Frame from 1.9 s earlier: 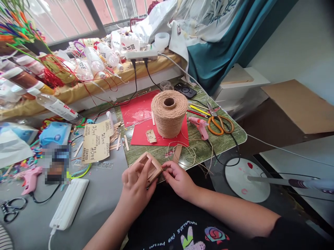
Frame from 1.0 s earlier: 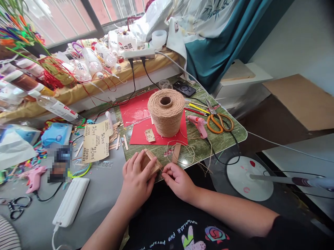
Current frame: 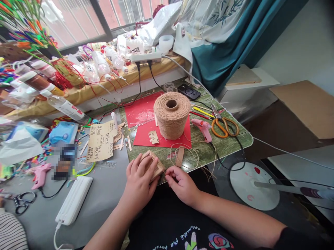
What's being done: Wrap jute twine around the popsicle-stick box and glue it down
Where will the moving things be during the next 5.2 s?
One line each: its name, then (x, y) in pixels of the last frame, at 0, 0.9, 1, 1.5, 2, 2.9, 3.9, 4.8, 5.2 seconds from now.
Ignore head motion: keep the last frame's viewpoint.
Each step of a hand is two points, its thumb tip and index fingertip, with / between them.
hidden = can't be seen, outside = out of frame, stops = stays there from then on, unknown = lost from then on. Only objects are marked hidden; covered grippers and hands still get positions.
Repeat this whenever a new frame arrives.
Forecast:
left hand: (155, 175)/(158, 160) (154, 175)/(155, 157) (154, 175)/(155, 157) (152, 169)/(150, 151) (153, 168)/(150, 149) (155, 171)/(151, 150) (156, 176)/(153, 151) stops
right hand: (166, 177)/(167, 178) (166, 176)/(166, 178) (166, 176)/(166, 177) (166, 175)/(166, 176) (166, 175)/(166, 176) (166, 176)/(167, 177) (167, 177)/(166, 176) (167, 178)/(162, 163) (166, 178)/(161, 166)

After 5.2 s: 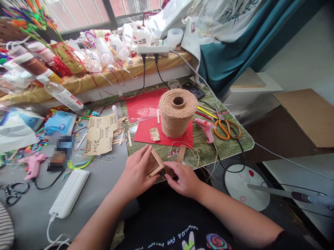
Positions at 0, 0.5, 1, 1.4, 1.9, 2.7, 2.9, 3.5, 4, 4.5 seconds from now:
popsicle-stick box: (154, 163) (151, 162) (149, 164) (149, 165) (149, 166) (157, 168) (162, 167) (159, 166) stops
jute twine strand: (165, 169) (165, 166) (167, 163) (167, 163) (167, 162) (168, 152) (170, 151) (169, 153) (170, 154) (172, 154)
left hand: (157, 173)/(154, 147) (151, 167)/(144, 143) (144, 164)/(140, 143) (143, 166)/(142, 145) (144, 167)/(144, 146) (143, 159)/(154, 158) (147, 161)/(147, 149) (161, 180)/(150, 151) (159, 181)/(153, 144) (149, 156)/(154, 148)
right hand: (167, 177)/(163, 164) (168, 172)/(165, 165) (172, 168)/(168, 168) (172, 165)/(170, 168) (170, 163)/(170, 167) (170, 154)/(168, 153) (171, 153)/(171, 153) (170, 154)/(171, 154) (171, 155)/(172, 152) (175, 156)/(174, 157)

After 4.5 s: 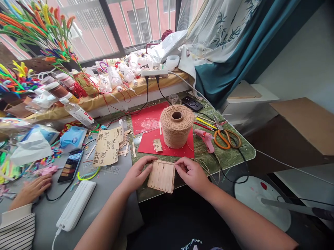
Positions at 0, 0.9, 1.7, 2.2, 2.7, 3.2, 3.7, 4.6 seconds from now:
popsicle-stick box: (162, 176) (161, 176) (162, 175) (169, 177) (166, 176) (162, 177) (161, 179) (167, 179)
jute twine strand: (174, 164) (174, 163) (175, 163) (177, 163) (176, 162) (172, 163) (169, 164) (163, 164)
left hand: (152, 166)/(156, 159) (153, 160)/(155, 160) (155, 158)/(156, 159) (174, 193)/(180, 160) (167, 193)/(159, 159) (162, 196)/(157, 162) (157, 194)/(160, 163) (164, 201)/(159, 164)
right hand: (176, 166)/(176, 167) (177, 166)/(177, 167) (178, 165)/(177, 167) (178, 166)/(175, 166) (180, 165)/(178, 165) (175, 165)/(173, 166) (172, 167)/(168, 164) (169, 165)/(163, 165)

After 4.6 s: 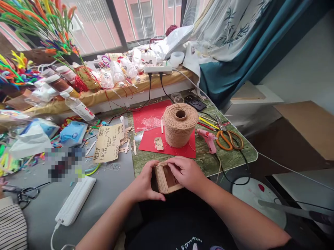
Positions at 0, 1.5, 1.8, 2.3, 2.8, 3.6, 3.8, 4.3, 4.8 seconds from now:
jute twine strand: (165, 163) (168, 163) (170, 160) (172, 159) (171, 159) (174, 157) (174, 157) (172, 158) (169, 160)
left hand: (165, 200)/(160, 163) (164, 166)/(164, 166) (163, 166)/(163, 166) (162, 166)/(163, 166) (162, 166)/(162, 166) (172, 161)/(175, 159) (170, 161)/(175, 158) (161, 159)/(167, 158) (156, 167)/(155, 169)
right hand: (171, 164)/(165, 164) (174, 162)/(174, 163) (176, 160)/(176, 161) (178, 159)/(178, 161) (179, 159)/(179, 162) (178, 159)/(174, 159) stops

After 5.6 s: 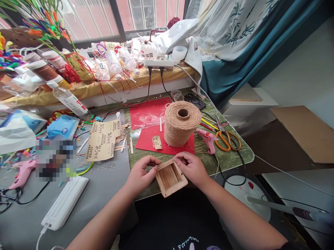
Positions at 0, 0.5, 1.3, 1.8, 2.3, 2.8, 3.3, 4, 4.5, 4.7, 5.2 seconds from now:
pink hot glue gun: (208, 138) (208, 138) (208, 138) (208, 138) (208, 138) (208, 138) (208, 138) (206, 140) (214, 139) (221, 144) (210, 158)
jute twine strand: (168, 161) (170, 161) (176, 158) (178, 155) (172, 156) (170, 155) (171, 154) (169, 152) (171, 151) (168, 150) (167, 151)
left hand: (157, 166)/(159, 164) (162, 167)/(162, 165) (173, 163)/(175, 158) (170, 161)/(178, 156) (163, 165)/(174, 160) (164, 154)/(169, 159) (166, 153)/(166, 157) (165, 153)/(165, 153) (165, 153)/(165, 152) (163, 152)/(163, 151) (162, 152)/(162, 150)
right hand: (175, 160)/(174, 160) (176, 160)/(179, 160) (177, 157)/(178, 160) (182, 161)/(179, 157) (175, 167)/(170, 164) (175, 167)/(173, 163) (210, 153)/(222, 144) (201, 149)/(203, 144) (206, 147)/(205, 142) (211, 152)/(211, 147) (203, 166)/(200, 160)

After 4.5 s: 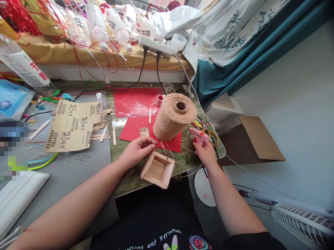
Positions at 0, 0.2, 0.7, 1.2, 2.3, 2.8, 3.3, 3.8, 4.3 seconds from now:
pink hot glue gun: (200, 136) (206, 141) (198, 153) (177, 158) (174, 162) (175, 161) (171, 182) (165, 182) (165, 183)
jute twine strand: (162, 144) (160, 143) (159, 144) (157, 144) (156, 144) (157, 146) (156, 146) (153, 145) (153, 145)
left hand: (156, 146)/(155, 145) (155, 145)/(154, 143) (154, 144)/(153, 143) (153, 144)/(152, 143) (152, 144)/(153, 143) (153, 145)/(153, 143) (152, 145)/(151, 143) (148, 145)/(147, 143) (148, 145)/(148, 143)
right hand: (194, 142)/(192, 137) (198, 148)/(198, 143) (192, 160)/(188, 154) (173, 165)/(166, 156) (169, 168)/(165, 162) (170, 167)/(167, 163) (167, 188)/(162, 186) (161, 190)/(162, 190) (162, 189)/(163, 189)

